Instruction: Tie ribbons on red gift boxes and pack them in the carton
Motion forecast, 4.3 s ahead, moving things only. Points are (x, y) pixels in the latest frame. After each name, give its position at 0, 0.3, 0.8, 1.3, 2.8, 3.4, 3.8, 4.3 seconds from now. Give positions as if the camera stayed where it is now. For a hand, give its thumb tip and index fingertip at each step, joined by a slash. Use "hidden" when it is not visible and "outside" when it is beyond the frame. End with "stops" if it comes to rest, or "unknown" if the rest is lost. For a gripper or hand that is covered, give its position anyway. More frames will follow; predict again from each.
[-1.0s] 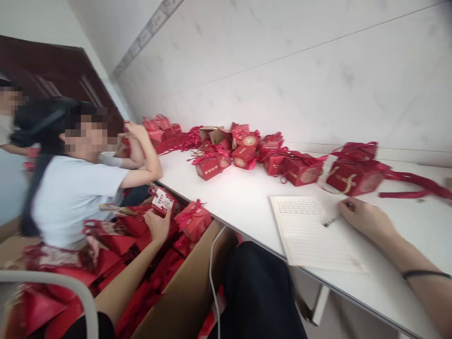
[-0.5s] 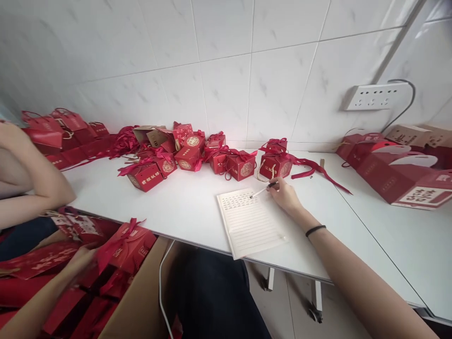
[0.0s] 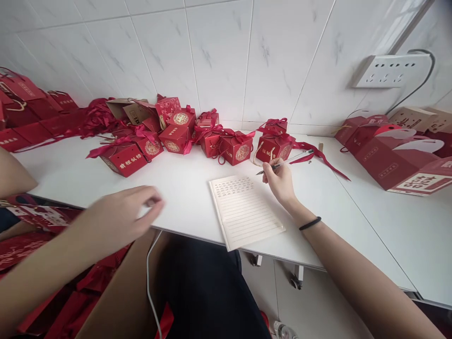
clear pen with black grip: (282, 165) (289, 165) (272, 182) (266, 194) (279, 192) (267, 182) stops
left hand: (164, 200)/(162, 203) (232, 165)/(233, 169) (243, 184)/(238, 178) (246, 185)/(241, 180) (246, 186)/(241, 181) (233, 170)/(234, 176) (194, 144)/(193, 138) (179, 143)/(157, 139)
right hand: (263, 162)/(269, 167) (264, 163)/(269, 167) (239, 179)/(246, 187) (233, 196)/(244, 204) (242, 196)/(256, 204) (275, 165)/(266, 158) (268, 168)/(264, 171) (266, 170)/(263, 173)

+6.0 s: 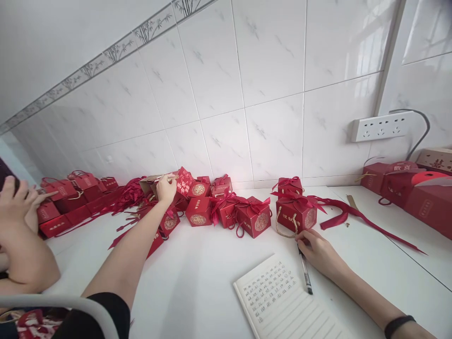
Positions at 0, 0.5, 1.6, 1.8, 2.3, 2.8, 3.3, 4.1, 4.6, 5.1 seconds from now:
red floral gift bag with gold handle: (184, 183) (226, 213) (308, 335) (262, 275) (297, 297) (304, 300) stops
left hand: (173, 180)/(176, 178) (200, 183)/(205, 182) (258, 220)/(257, 223) (236, 203)/(234, 207) (296, 245)/(295, 247) (284, 253)/(304, 234) (286, 253)/(298, 230) (286, 255)/(299, 229) (287, 252)/(294, 227) (284, 248)/(289, 224)

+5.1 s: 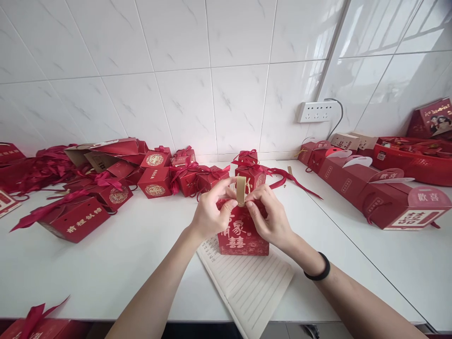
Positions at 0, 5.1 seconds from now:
red floral gift bag with gold handle: (242, 229) outside
left hand: (235, 201)/(240, 180) outside

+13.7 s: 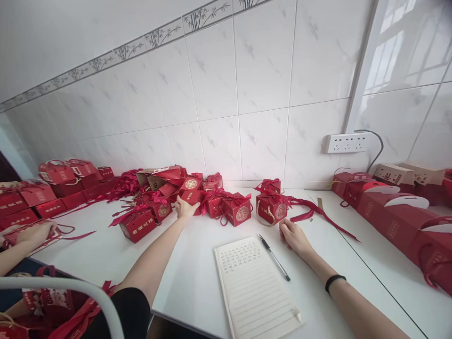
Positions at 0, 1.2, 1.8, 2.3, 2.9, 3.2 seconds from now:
red hexagonal gift box with ribbon bow: (189, 195) (261, 227) (271, 235) (274, 234) (268, 229) (256, 215)
left hand: (200, 203)/(179, 195) (246, 211)/(251, 217) (256, 220)/(255, 212) (255, 227)/(249, 229) (257, 223)/(257, 215) (249, 215)/(253, 213)
right hand: (283, 227)/(281, 233) (266, 235)/(270, 219) (279, 215)/(276, 218) (280, 213)/(281, 220) (289, 208)/(288, 216) (263, 234)/(275, 204)

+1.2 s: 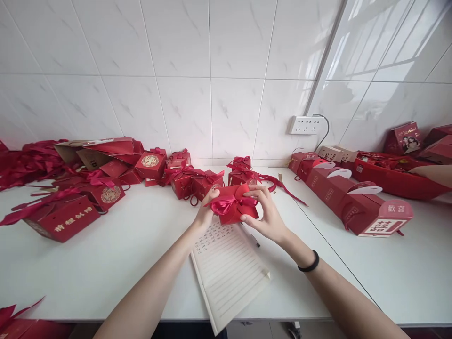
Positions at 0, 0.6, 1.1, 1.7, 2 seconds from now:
red hexagonal gift box with ribbon bow: (234, 204) (243, 210) (246, 209) (240, 206) (229, 193)
left hand: (219, 189)/(223, 196) (230, 198)/(227, 190) (229, 205)/(223, 207) (231, 201)/(230, 193) (223, 194)/(225, 191)
right hand: (242, 211)/(245, 196) (254, 190)/(250, 194) (256, 188)/(254, 195) (263, 183)/(260, 191) (238, 211)/(250, 180)

